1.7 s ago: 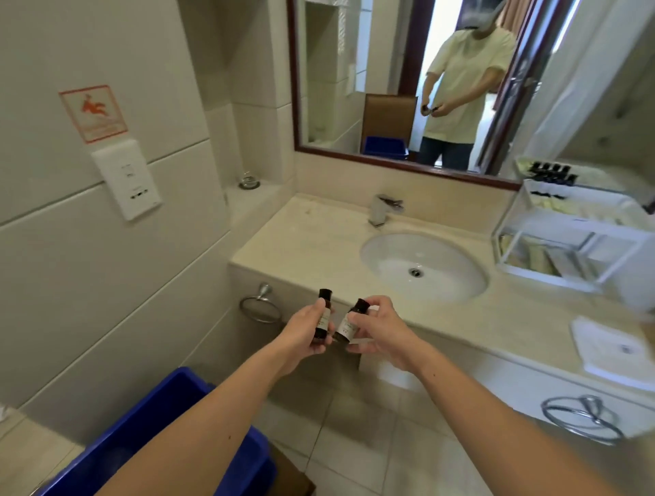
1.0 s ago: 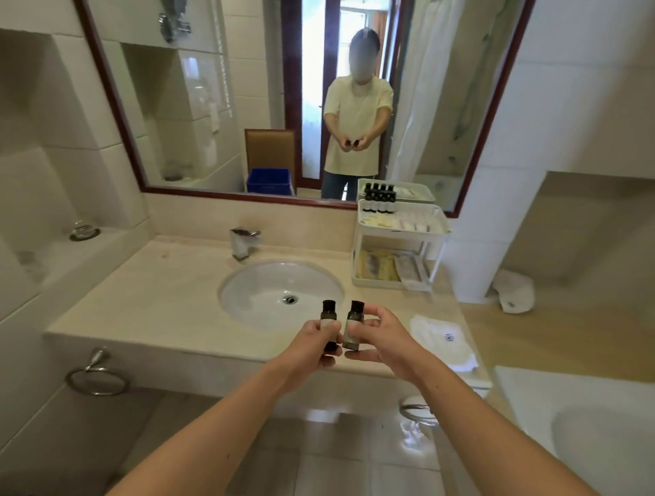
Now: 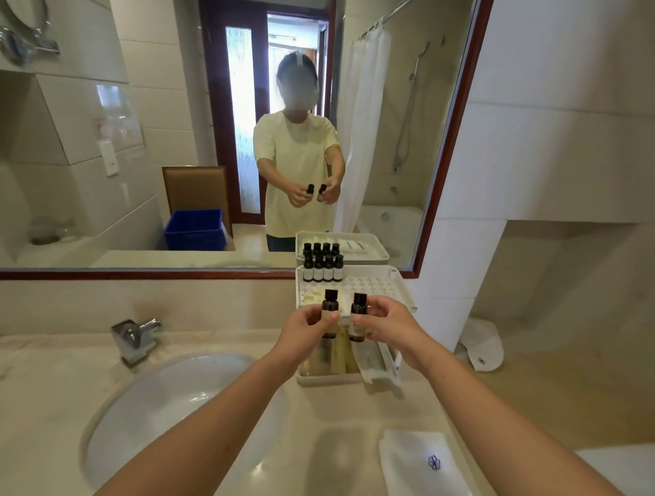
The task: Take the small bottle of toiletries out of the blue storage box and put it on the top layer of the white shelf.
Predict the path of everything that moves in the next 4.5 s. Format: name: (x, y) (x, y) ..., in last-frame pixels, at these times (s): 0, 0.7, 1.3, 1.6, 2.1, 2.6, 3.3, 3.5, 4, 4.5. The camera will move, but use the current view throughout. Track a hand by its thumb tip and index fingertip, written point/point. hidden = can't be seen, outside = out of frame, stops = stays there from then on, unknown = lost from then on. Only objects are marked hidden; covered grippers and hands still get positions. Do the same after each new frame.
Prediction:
small dark toiletry bottle with white label: (330, 313) (350, 277) (356, 276) (357, 276) (358, 274) (352, 269) stops
small dark toiletry bottle with white label: (358, 317) (372, 276) (370, 271) (369, 274) (370, 274) (362, 268) stops
left hand: (337, 310)/(339, 307) (359, 278)/(356, 271) (364, 277)/(363, 275) (365, 276)/(362, 272) (364, 261)/(363, 252) (358, 259)/(360, 252) (353, 255)/(355, 246) (351, 252)/(352, 240) (338, 266)/(334, 253) (296, 320)/(290, 305)
right hand: (352, 317)/(358, 299) (368, 276)/(371, 264) (367, 273)/(369, 262) (367, 278)/(368, 264) (369, 268)/(368, 262) (363, 262)/(362, 258) (360, 260)/(358, 253) (363, 260)/(361, 253) (356, 275)/(357, 268) (318, 322)/(320, 311)

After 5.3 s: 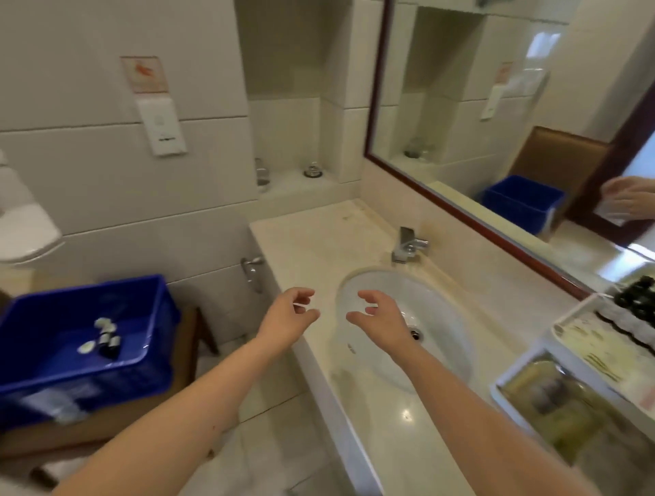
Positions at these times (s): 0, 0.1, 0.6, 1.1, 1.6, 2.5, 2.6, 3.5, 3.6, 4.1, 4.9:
small dark toiletry bottle with white label: (103, 343) (103, 343) (103, 343) (103, 343) (103, 343) (103, 343) (103, 343) (108, 339) (108, 339) (94, 335) (46, 299)
small dark toiletry bottle with white label: (114, 347) (114, 347) (114, 347) (114, 347) (114, 347) (114, 347) (114, 347) (117, 343) (119, 342) (113, 340) (79, 297)
left hand: (318, 311)/(315, 293) (287, 316)/(283, 296) (126, 333)/(119, 315) outside outside (83, 336)/(88, 327) (88, 335)/(93, 326) (105, 337)/(100, 333) (105, 338)/(102, 334) (95, 335)/(94, 332) (44, 303)/(48, 293)
right hand: (348, 311)/(358, 291) (320, 315)/(328, 293) (159, 324)/(172, 297) (31, 334)/(52, 307) (32, 323)/(51, 304) (100, 336)/(115, 326) (103, 337)/(117, 327) (108, 346)/(121, 337) (109, 346)/(121, 339) (106, 341)/(109, 339) (67, 297)/(79, 290)

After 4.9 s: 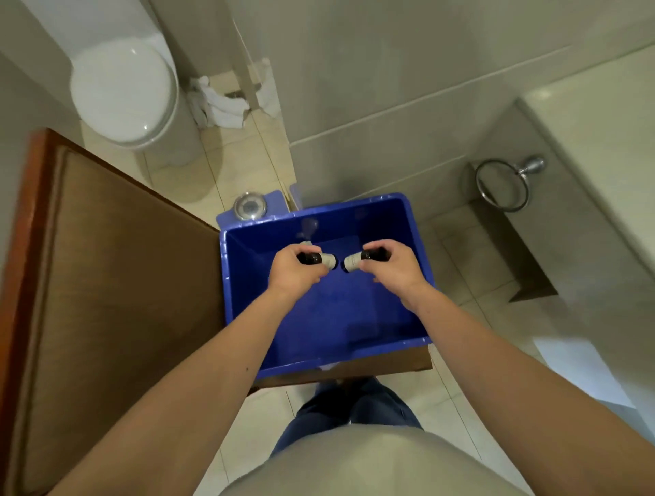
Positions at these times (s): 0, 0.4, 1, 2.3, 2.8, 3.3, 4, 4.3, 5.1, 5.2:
small dark toiletry bottle with white label: (318, 260) (353, 210) outside hidden hidden hidden outside outside outside outside
small dark toiletry bottle with white label: (364, 259) (401, 234) outside hidden hidden hidden hidden outside outside outside
left hand: (326, 269)/(320, 251) (369, 223)/(353, 203) outside unknown
right hand: (358, 263)/(363, 247) (398, 234)/(419, 217) outside unknown

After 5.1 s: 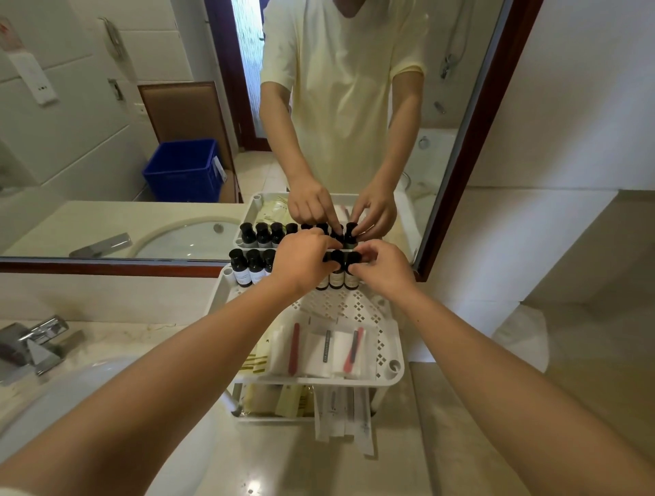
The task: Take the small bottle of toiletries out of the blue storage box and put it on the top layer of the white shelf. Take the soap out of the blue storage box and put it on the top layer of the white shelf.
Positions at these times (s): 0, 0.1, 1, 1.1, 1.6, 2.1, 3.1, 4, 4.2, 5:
left hand: (340, 257)/(345, 242) (339, 258)/(344, 244) (207, 338)/(198, 318) (159, 368)/(147, 345) outside unknown
right hand: (349, 265)/(352, 251) (349, 267)/(352, 251) (237, 332)/(249, 286) (198, 359)/(211, 307) outside unknown

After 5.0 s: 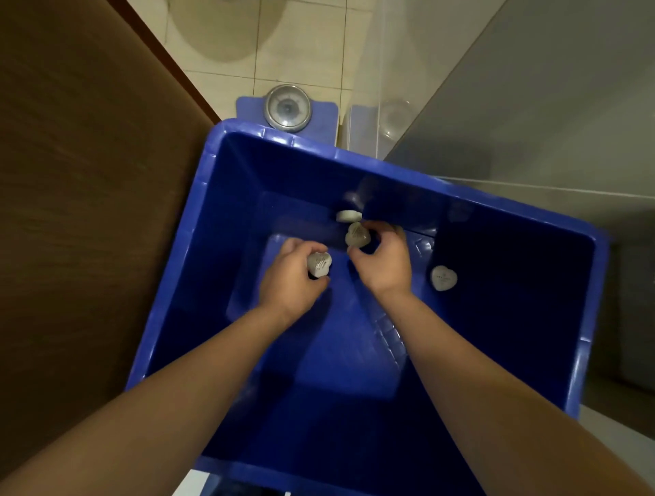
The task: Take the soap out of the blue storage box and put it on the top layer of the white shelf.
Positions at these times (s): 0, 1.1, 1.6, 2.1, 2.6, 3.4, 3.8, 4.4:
white heart-shaped soap: (319, 264) (319, 265) (317, 274) (346, 301) (513, 351) hidden hidden hidden
white heart-shaped soap: (357, 236) (355, 238) (357, 285) (404, 315) (608, 423) hidden hidden hidden
left hand: (325, 277)/(325, 250) (322, 274)/(322, 252) (327, 273)/(322, 263) (340, 287)/(357, 304) (573, 357)/(563, 351) unknown
right hand: (354, 247)/(360, 226) (353, 245)/(359, 231) (354, 278)/(356, 276) (425, 304)/(388, 303) outside/(647, 410) unknown

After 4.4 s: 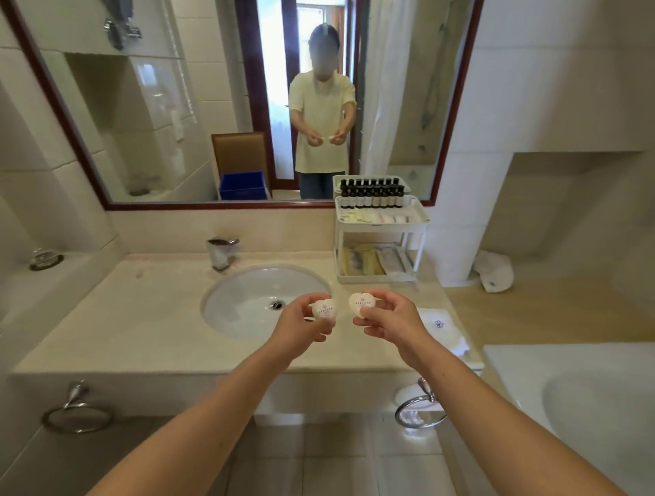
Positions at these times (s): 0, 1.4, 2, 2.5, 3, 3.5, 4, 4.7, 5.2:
white heart-shaped soap: (323, 309) (367, 190) (362, 204) (359, 205) (357, 206) (357, 206) (357, 206) hidden hidden
white heart-shaped soap: (361, 304) (386, 194) (374, 205) (373, 205) (373, 206) (373, 206) (373, 206) hidden hidden
left hand: (332, 322)/(330, 300) (372, 193)/(364, 187) (362, 203)/(357, 199) (357, 201)/(353, 200) (351, 199)/(354, 192) (328, 225)/(331, 217) (286, 252)/(287, 242) (207, 366)/(203, 350) outside
right hand: (362, 311)/(361, 294) (388, 194)/(390, 191) (375, 202)/(379, 201) (378, 204)/(379, 201) (376, 199)/(374, 194) (351, 227)/(349, 221) (308, 249)/(306, 240) (237, 341)/(225, 328) outside

